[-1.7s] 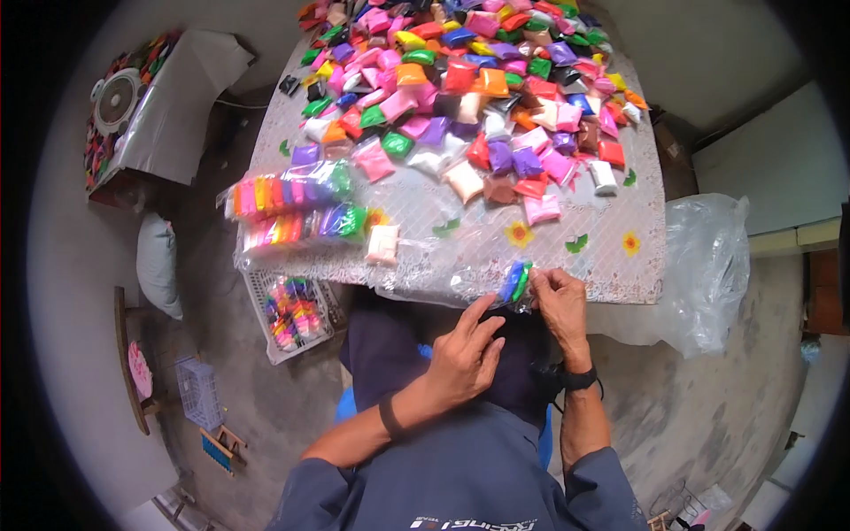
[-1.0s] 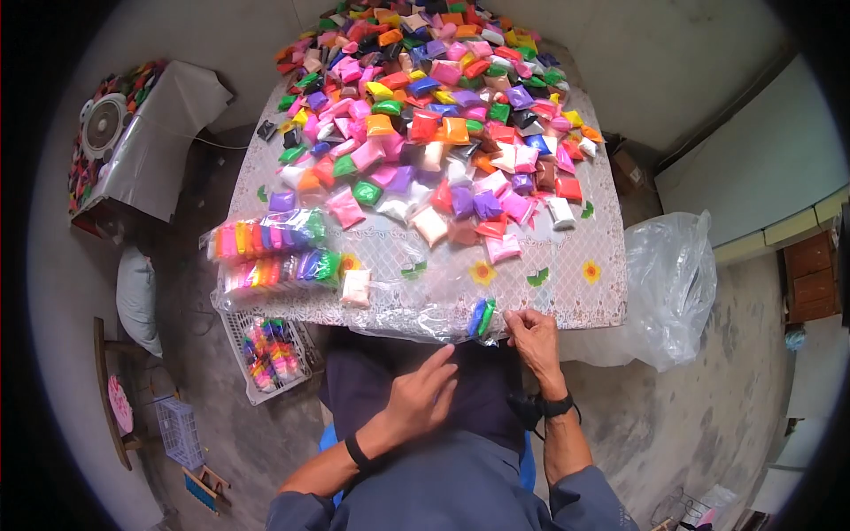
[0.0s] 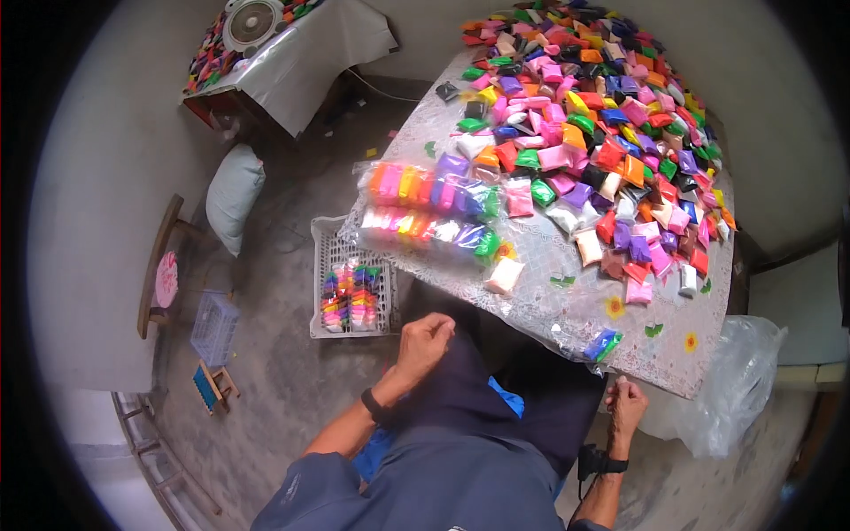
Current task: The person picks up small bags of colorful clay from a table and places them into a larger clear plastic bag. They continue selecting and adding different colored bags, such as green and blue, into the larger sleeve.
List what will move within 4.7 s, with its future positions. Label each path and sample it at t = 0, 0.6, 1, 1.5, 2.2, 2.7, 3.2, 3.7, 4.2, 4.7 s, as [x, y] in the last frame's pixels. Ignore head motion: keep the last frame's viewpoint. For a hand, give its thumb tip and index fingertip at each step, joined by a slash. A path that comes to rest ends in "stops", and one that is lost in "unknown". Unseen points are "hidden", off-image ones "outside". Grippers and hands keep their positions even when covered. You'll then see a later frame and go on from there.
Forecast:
left hand: [450, 320]/[451, 322] [452, 250]/[451, 249] [448, 210]/[441, 200] [434, 211]/[429, 202] [455, 249]/[453, 235] [450, 255]/[446, 228] [454, 257]/[448, 227] [459, 260]/[449, 228] stops
right hand: [623, 373]/[614, 383] [599, 385]/[592, 390] [599, 386]/[595, 393] [600, 384]/[601, 393] [601, 381]/[599, 387] [601, 383]/[601, 387] [603, 381]/[603, 382] [603, 379]/[602, 381] [600, 381]/[599, 386] [599, 378]/[599, 387]

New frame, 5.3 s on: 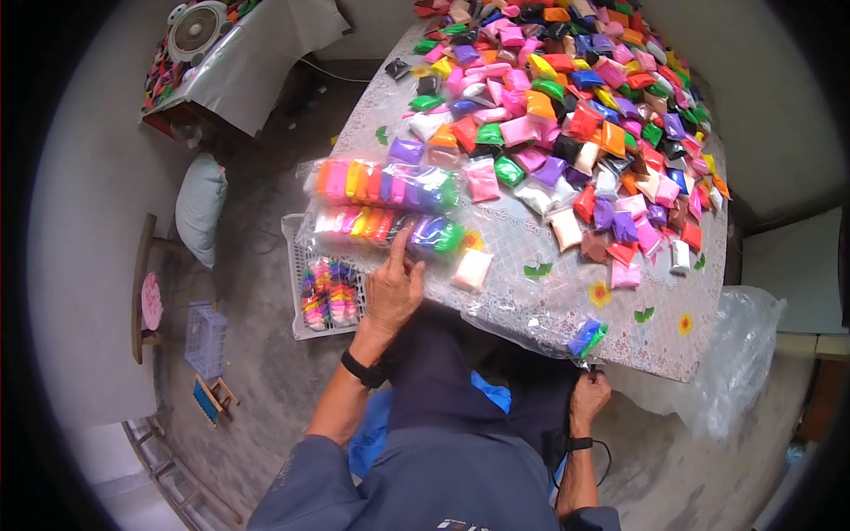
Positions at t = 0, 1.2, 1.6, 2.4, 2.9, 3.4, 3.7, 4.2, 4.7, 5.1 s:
left hand: [420, 262]/[406, 221] [416, 259]/[403, 224] [419, 257]/[408, 225] [445, 271]/[441, 268] [452, 273]/[444, 271] [452, 276]/[445, 272] [444, 276]/[440, 271] [417, 207]/[405, 192] [421, 201]/[407, 187] [420, 200]/[407, 185]

